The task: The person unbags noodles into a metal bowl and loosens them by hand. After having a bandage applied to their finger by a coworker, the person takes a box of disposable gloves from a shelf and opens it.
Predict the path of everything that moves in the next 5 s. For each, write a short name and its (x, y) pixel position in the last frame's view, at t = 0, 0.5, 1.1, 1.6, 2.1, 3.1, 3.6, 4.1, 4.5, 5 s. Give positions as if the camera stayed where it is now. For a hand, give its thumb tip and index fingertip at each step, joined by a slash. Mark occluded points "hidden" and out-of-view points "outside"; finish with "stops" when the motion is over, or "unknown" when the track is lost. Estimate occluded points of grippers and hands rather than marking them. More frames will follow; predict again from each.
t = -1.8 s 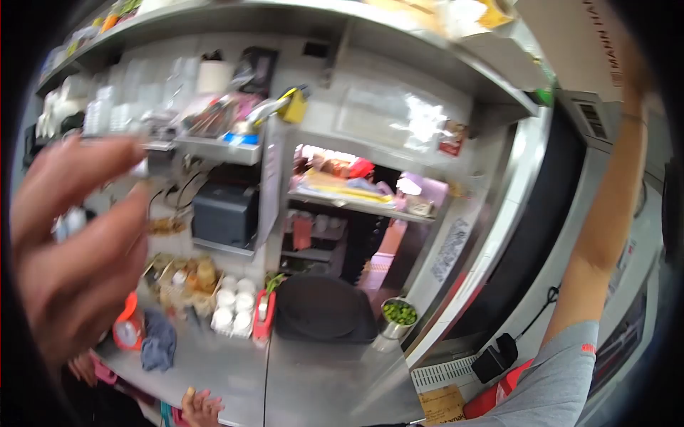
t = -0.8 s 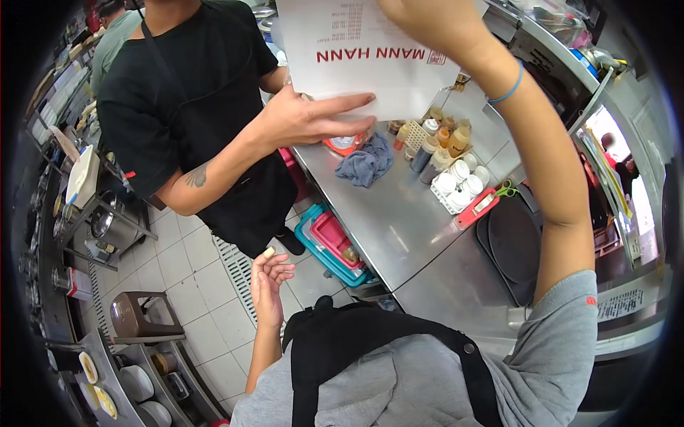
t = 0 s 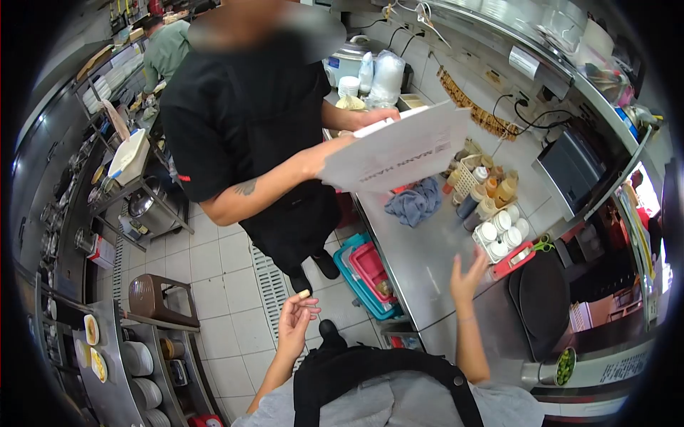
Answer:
white paper takeout box: hidden hidden hidden hidden hidden hidden (615, 239) (315, 177) (275, 160) (181, 91)
left hand: (307, 306)/(306, 291) (277, 253)/(268, 237) (274, 235)/(261, 221) (349, 224)/(348, 211) (417, 290)/(420, 274) (429, 308)/(434, 292) unknown
right hand: (460, 253)/(478, 241) (406, 233)/(424, 214) (418, 231)/(435, 217) unknown

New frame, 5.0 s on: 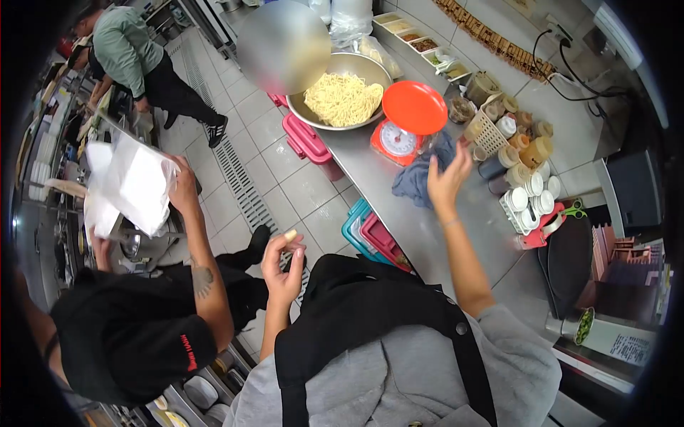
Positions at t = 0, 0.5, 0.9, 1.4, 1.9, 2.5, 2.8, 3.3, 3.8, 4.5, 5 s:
clump of yellow noodles: (342, 99) (342, 99) (343, 95) (338, 90) (340, 94) (321, 71) (324, 91) (325, 78) (333, 80) (345, 91) (345, 91)
blue-grey cloth: (419, 176) (419, 176) (419, 176) (419, 176) (419, 176) (419, 176) (419, 176) (419, 176) (419, 176) (438, 170) (440, 169)
left hand: (297, 245)/(289, 230) (318, 61)/(315, 49) (331, 85)/(323, 69) (320, 80)/(318, 68) (318, 80)/(322, 68) (325, 50)/(330, 34) (326, 88)/(341, 71) (316, 83)/(328, 61) (324, 76)/(334, 56) (335, 67)/(345, 55) (358, 74)/(367, 62)
right hand: (432, 155)/(457, 140) (424, 195)/(433, 181) (352, 153)/(359, 149) (352, 97)/(374, 95) (365, 95)/(379, 99) (333, 72)/(350, 64) (322, 106)/(353, 97) (329, 85)/(344, 67) (338, 89)/(348, 80) (430, 180)/(442, 177) (441, 184)/(444, 185)

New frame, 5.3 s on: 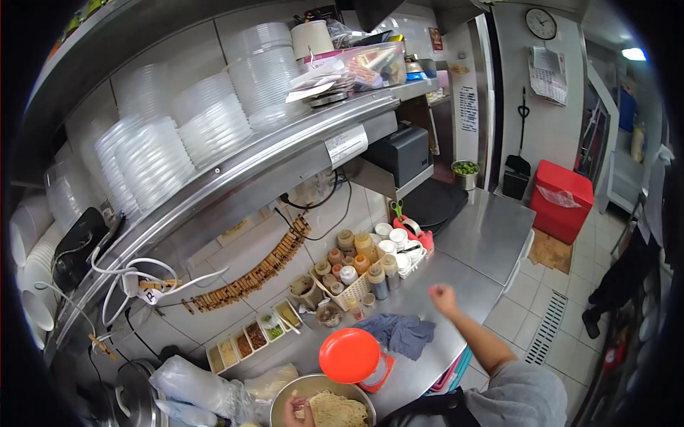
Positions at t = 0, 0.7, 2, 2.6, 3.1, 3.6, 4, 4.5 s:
yellow disposable glove box: (398, 42) (399, 44) (415, 24) (420, 259) (407, 290) (431, 298) (432, 292) (422, 283)
left hand: (305, 404)/(293, 394) (362, 372)/(345, 366) (407, 322)/(391, 311) (412, 288)/(399, 272) (378, 315)/(378, 304) (414, 306)/(406, 299) (425, 300)/(415, 305) (441, 300)/(417, 293)
right hand: (429, 290)/(429, 286) (405, 30)/(409, 31) (423, 7)/(424, 6) (461, 230)/(451, 225) (435, 275)/(419, 266) (440, 290)/(426, 285) (441, 285)/(436, 280) (442, 279)/(436, 276)

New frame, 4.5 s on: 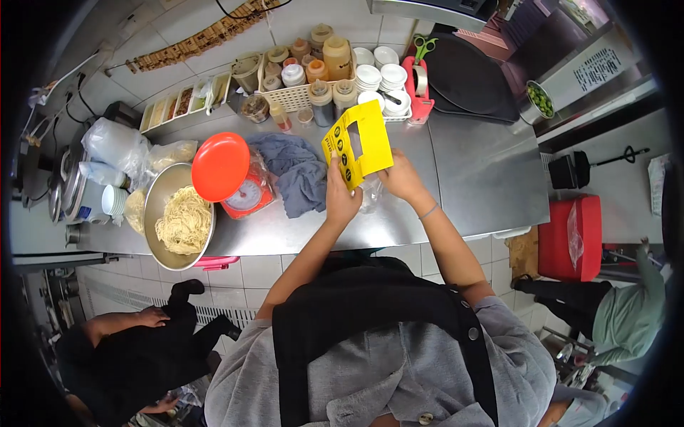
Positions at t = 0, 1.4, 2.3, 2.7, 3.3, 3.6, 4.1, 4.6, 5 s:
yellow disposable glove box: (357, 146) (327, 151) (326, 163) (332, 157) (304, 156) (318, 158) (323, 167) stops
clear plastic glove: hidden (353, 158) (419, 185) (414, 199) stops
bundle of clear plastic gloves: (371, 194) (371, 194) (371, 194) (328, 198) (316, 168) (330, 154) (328, 160) (335, 175) (321, 173)
left hand: (358, 183)/(334, 151) (317, 174)/(292, 156) (311, 183)/(294, 166) (312, 172)/(301, 161) (302, 184)/(292, 164) (309, 190)/(296, 160) (308, 187)/(296, 171) stops
right hand: (378, 162)/(375, 154) (358, 161)/(364, 156) (420, 161)/(425, 151) (332, 210)/(331, 195) (328, 176)/(325, 168) (331, 176)/(330, 165) (323, 196)/(321, 185) (340, 165)/(348, 151) (337, 172)/(339, 167)

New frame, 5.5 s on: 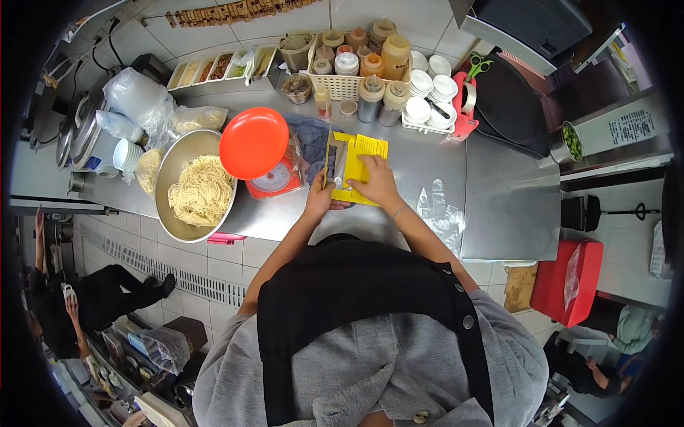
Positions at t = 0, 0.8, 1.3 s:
left hand: (334, 177)/(328, 167) (362, 137)/(360, 107) (344, 145)/(355, 121)

